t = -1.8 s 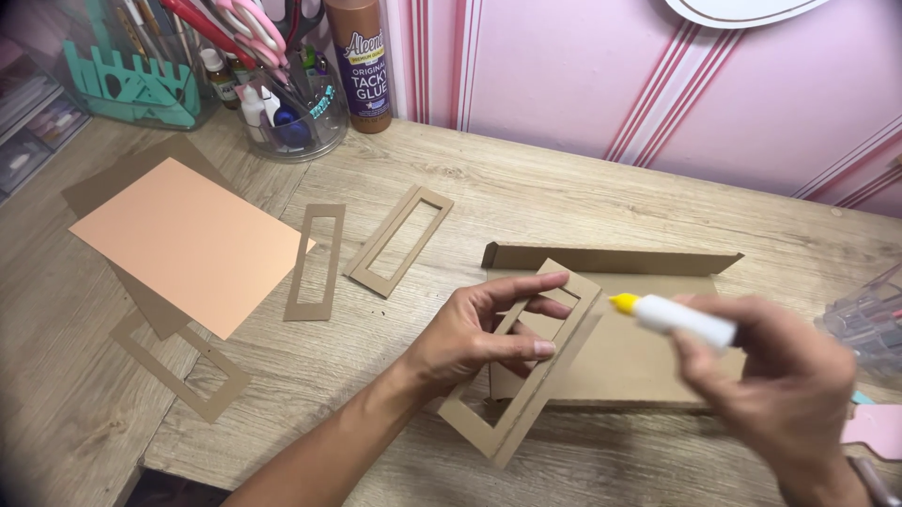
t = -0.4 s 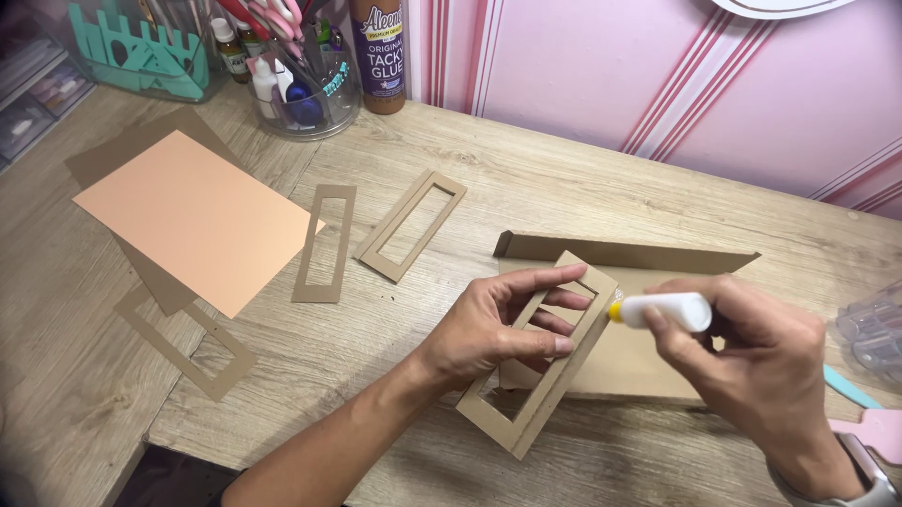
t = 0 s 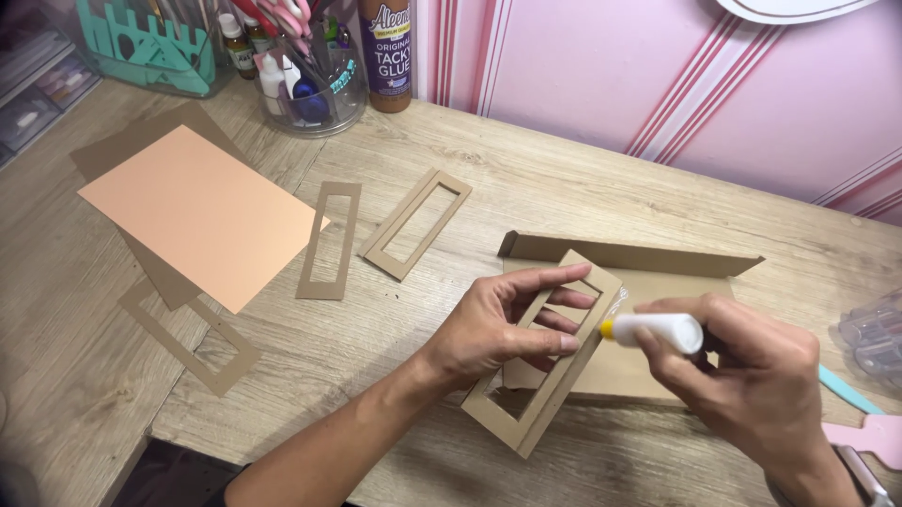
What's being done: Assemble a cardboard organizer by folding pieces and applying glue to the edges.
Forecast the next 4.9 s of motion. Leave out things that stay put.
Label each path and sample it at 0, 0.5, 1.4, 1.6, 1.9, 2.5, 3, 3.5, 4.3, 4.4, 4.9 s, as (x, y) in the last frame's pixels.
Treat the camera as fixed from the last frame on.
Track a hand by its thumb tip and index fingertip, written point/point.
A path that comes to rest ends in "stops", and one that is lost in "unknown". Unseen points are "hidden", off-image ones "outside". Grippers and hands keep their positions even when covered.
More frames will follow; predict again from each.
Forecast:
white glue bottle with yellow tip: (654, 332) (629, 354) (589, 401) (583, 410) (576, 427) (596, 399) (611, 382) (600, 400) (649, 344) (653, 345) (665, 331)
thick cardboard window frame with tab: (544, 353) (543, 350) (531, 328) (531, 328) (530, 329) (533, 334) (537, 340) (539, 342) (543, 356) (545, 357) (547, 363)
left hand: (573, 347)/(587, 268) (570, 341)/(580, 262) (556, 314)/(551, 241) (556, 312)/(550, 241) (556, 311)/(549, 241) (557, 318)/(555, 247) (562, 327)/(565, 251) (564, 333)/(569, 255) (572, 346)/(583, 269) (571, 348)/(584, 269) (575, 349)/(589, 276)
right hand: (641, 333)/(647, 321) (619, 357)/(622, 335) (581, 419)/(566, 395) (565, 424)/(555, 401) (564, 428)/(553, 410) (576, 421)/(576, 387) (595, 406)/(592, 375) (595, 401)/(590, 377) (635, 354)/(640, 332) (632, 362)/(637, 338) (654, 328)/(658, 307)

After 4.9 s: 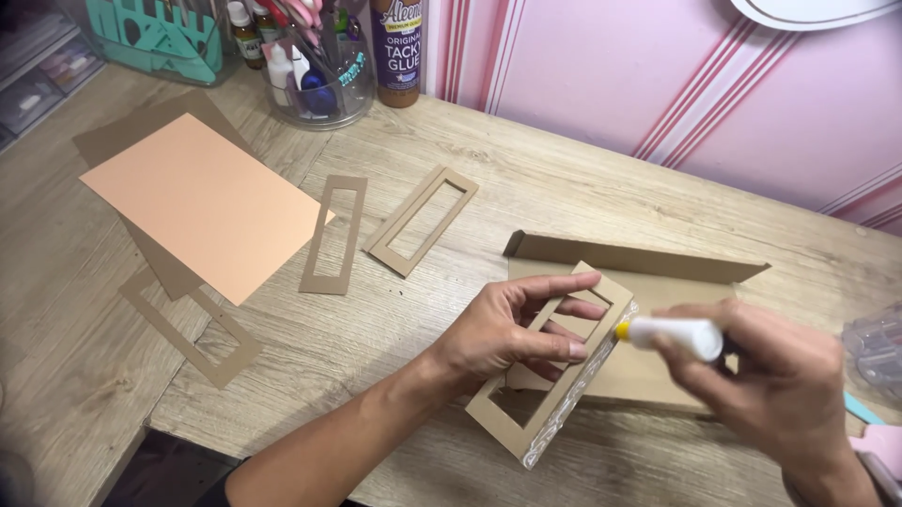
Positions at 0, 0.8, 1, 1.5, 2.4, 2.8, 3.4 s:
white glue bottle with yellow tip: (672, 335) (699, 309) (785, 297) outside hidden hidden hidden
thick cardboard window frame with tab: (552, 365) (553, 365) (550, 364) (511, 315) (453, 317) (449, 311) (449, 305)
large folded cardboard tray: (641, 318) (641, 318) (641, 318) (641, 318) (629, 325) (631, 317) (627, 336)
left hand: (581, 351)/(596, 278) (584, 354)/(599, 279) (580, 353)/(596, 276) (536, 300)/(540, 222) (469, 322)/(455, 244) (448, 305)/(456, 249) (506, 383)/(532, 359)
right hand: (662, 332)/(666, 311) (683, 310)/(696, 299) (780, 296)/(788, 279) outside (568, 441)/(559, 385) (538, 260)/(524, 251) (519, 246)/(532, 254)

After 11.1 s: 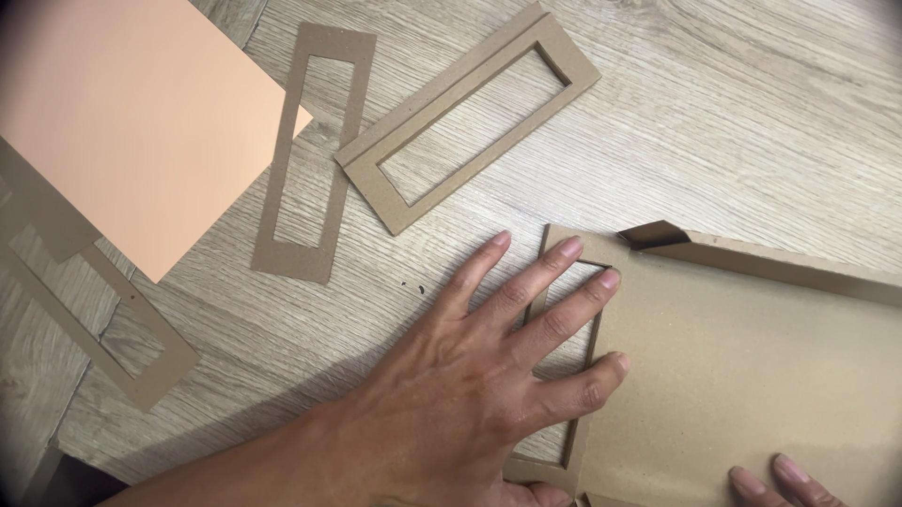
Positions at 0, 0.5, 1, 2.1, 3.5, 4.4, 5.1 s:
thick cardboard window frame with tab: (564, 359) (564, 360) (559, 372) (584, 389) (653, 417) (605, 439) (615, 409)
large folded cardboard tray: hidden hidden (777, 403) (853, 452) (826, 431) (811, 409) (810, 426)
left hand: (567, 500)/(618, 371) (570, 505)/(621, 370) outside/(629, 375) (598, 449)/(610, 271) outside/(685, 296) (581, 501)/(656, 323) (596, 477)/(632, 343)

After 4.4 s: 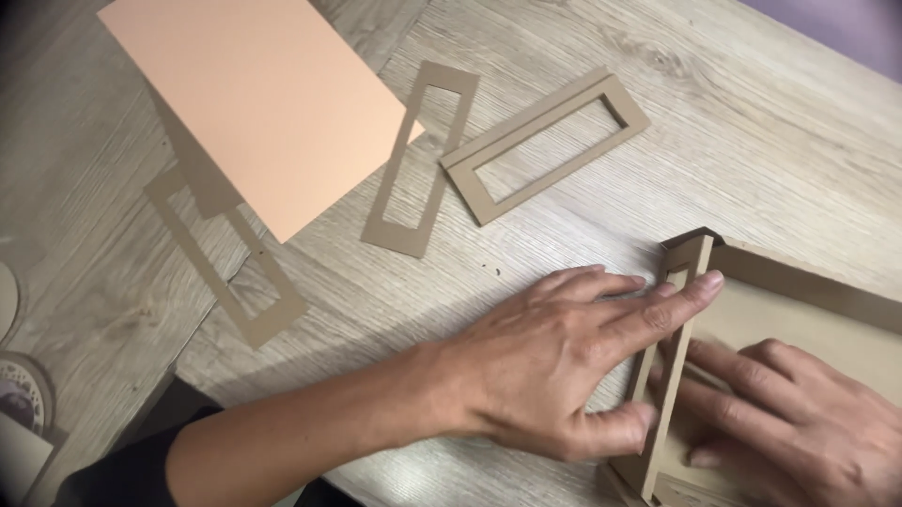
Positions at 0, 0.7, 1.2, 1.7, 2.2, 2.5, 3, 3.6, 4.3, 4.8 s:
thick cardboard window frame with tab: (674, 369) (670, 367) (673, 369) (655, 366) (671, 369) (676, 370) (676, 372) (675, 367) (675, 348) (674, 353)
large folded cardboard tray: (825, 408) (825, 431) stops
left hand: (650, 423)/(719, 278) (651, 425)/(686, 314) (656, 439)/(711, 304) (654, 434)/(676, 321) (655, 432)/(680, 325) (655, 431)/(712, 295) (660, 435)/(704, 309) (657, 423)/(712, 299) (645, 420)/(701, 298) (645, 425)/(698, 304)
right hand: (696, 453)/(669, 371) (726, 463)/(659, 433) (710, 454)/(690, 327) (696, 462)/(703, 272) (689, 456)/(696, 276) (690, 457)/(694, 275) (688, 460)/(691, 272) (722, 460)/(663, 432) (707, 445)/(683, 336) (686, 460)/(697, 273)

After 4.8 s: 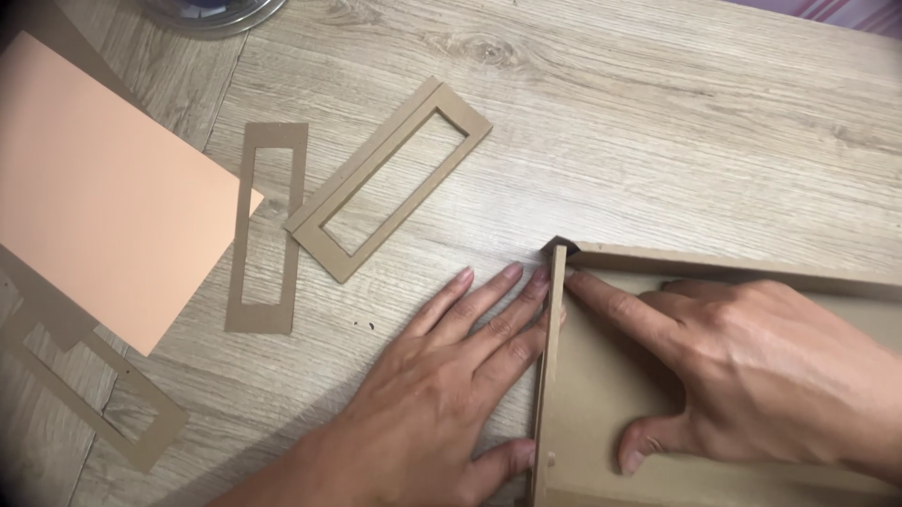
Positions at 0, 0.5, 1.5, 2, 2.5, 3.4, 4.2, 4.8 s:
thick cardboard window frame with tab: (548, 377) (543, 395) (540, 400) (539, 391) (532, 401) (539, 407) (541, 404) (553, 386)
left hand: (535, 462)/(559, 319) (540, 461)/(555, 322) (538, 473)/(558, 324) (522, 449)/(537, 308) (525, 455)/(543, 310) (528, 459)/(531, 298) (545, 461)/(535, 283) (556, 442)/(538, 273)
right hand: (614, 467)/(582, 268) (646, 440)/(565, 414) (615, 468)/(573, 279) (616, 466)/(570, 279) (612, 472)/(556, 277) (611, 472)/(554, 279) (628, 451)/(577, 261) (645, 432)/(592, 238)

